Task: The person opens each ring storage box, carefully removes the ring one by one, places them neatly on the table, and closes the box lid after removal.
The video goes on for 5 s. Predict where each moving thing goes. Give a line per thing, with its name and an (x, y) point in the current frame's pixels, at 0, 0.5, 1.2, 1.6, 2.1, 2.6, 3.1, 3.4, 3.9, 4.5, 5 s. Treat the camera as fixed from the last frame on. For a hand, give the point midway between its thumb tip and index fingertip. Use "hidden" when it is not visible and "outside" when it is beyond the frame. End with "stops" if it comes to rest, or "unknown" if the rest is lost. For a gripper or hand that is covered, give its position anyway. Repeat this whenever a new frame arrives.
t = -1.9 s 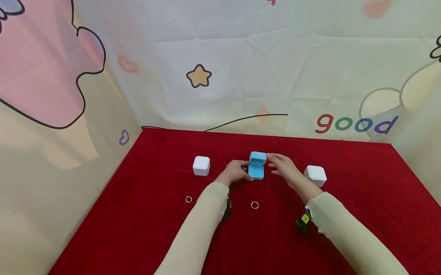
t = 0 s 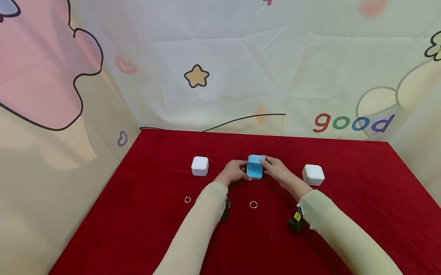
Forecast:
left hand: (250, 168) (250, 168) (250, 168) (250, 168) (250, 168) (251, 168) (251, 169) (252, 168) (248, 165) (250, 159) (261, 156)

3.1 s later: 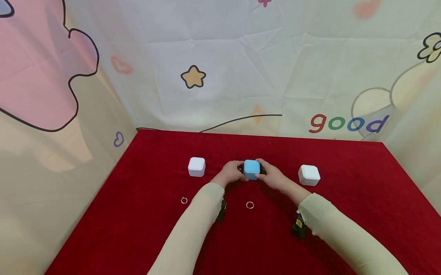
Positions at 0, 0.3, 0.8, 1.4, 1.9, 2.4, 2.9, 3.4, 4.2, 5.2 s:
left hand: (247, 169) (249, 168) (245, 165) (247, 159) (258, 156) (274, 158) (287, 159) (296, 161) (299, 169) (300, 173)
right hand: (255, 166) (255, 165) (259, 165) (270, 160) (285, 157) (304, 155) (316, 159) (315, 165) (310, 169) (307, 170)

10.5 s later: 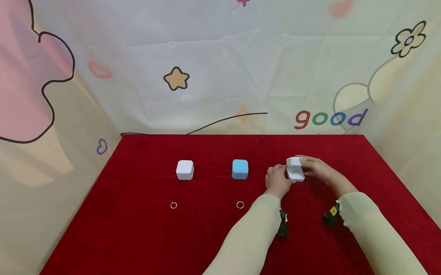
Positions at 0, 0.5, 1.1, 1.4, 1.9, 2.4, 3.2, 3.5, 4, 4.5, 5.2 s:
right hand: (295, 157) (295, 156) (296, 154) (299, 154) (308, 154) (301, 164) (295, 171) stops

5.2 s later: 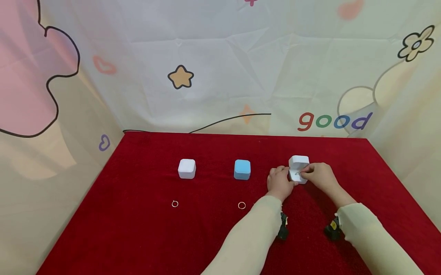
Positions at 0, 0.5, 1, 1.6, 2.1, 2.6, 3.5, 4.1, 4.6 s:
small silver ring: (298, 173) (298, 172) (299, 172) (300, 172) (301, 172) (302, 171) (309, 174) (310, 185) (312, 193)
right hand: (298, 173) (298, 172) (300, 171) (299, 171) (300, 170) (301, 169) (307, 172) (308, 182) (309, 190)

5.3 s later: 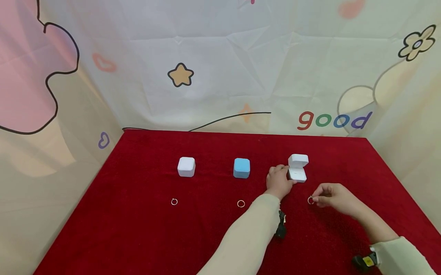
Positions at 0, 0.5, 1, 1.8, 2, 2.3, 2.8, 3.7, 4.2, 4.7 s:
small silver ring: (311, 200) (308, 204) (306, 207) stops
right hand: (309, 197) (306, 200) (305, 203) (304, 202) (304, 202) (304, 202) (303, 201) (303, 200) (307, 195) (312, 181)

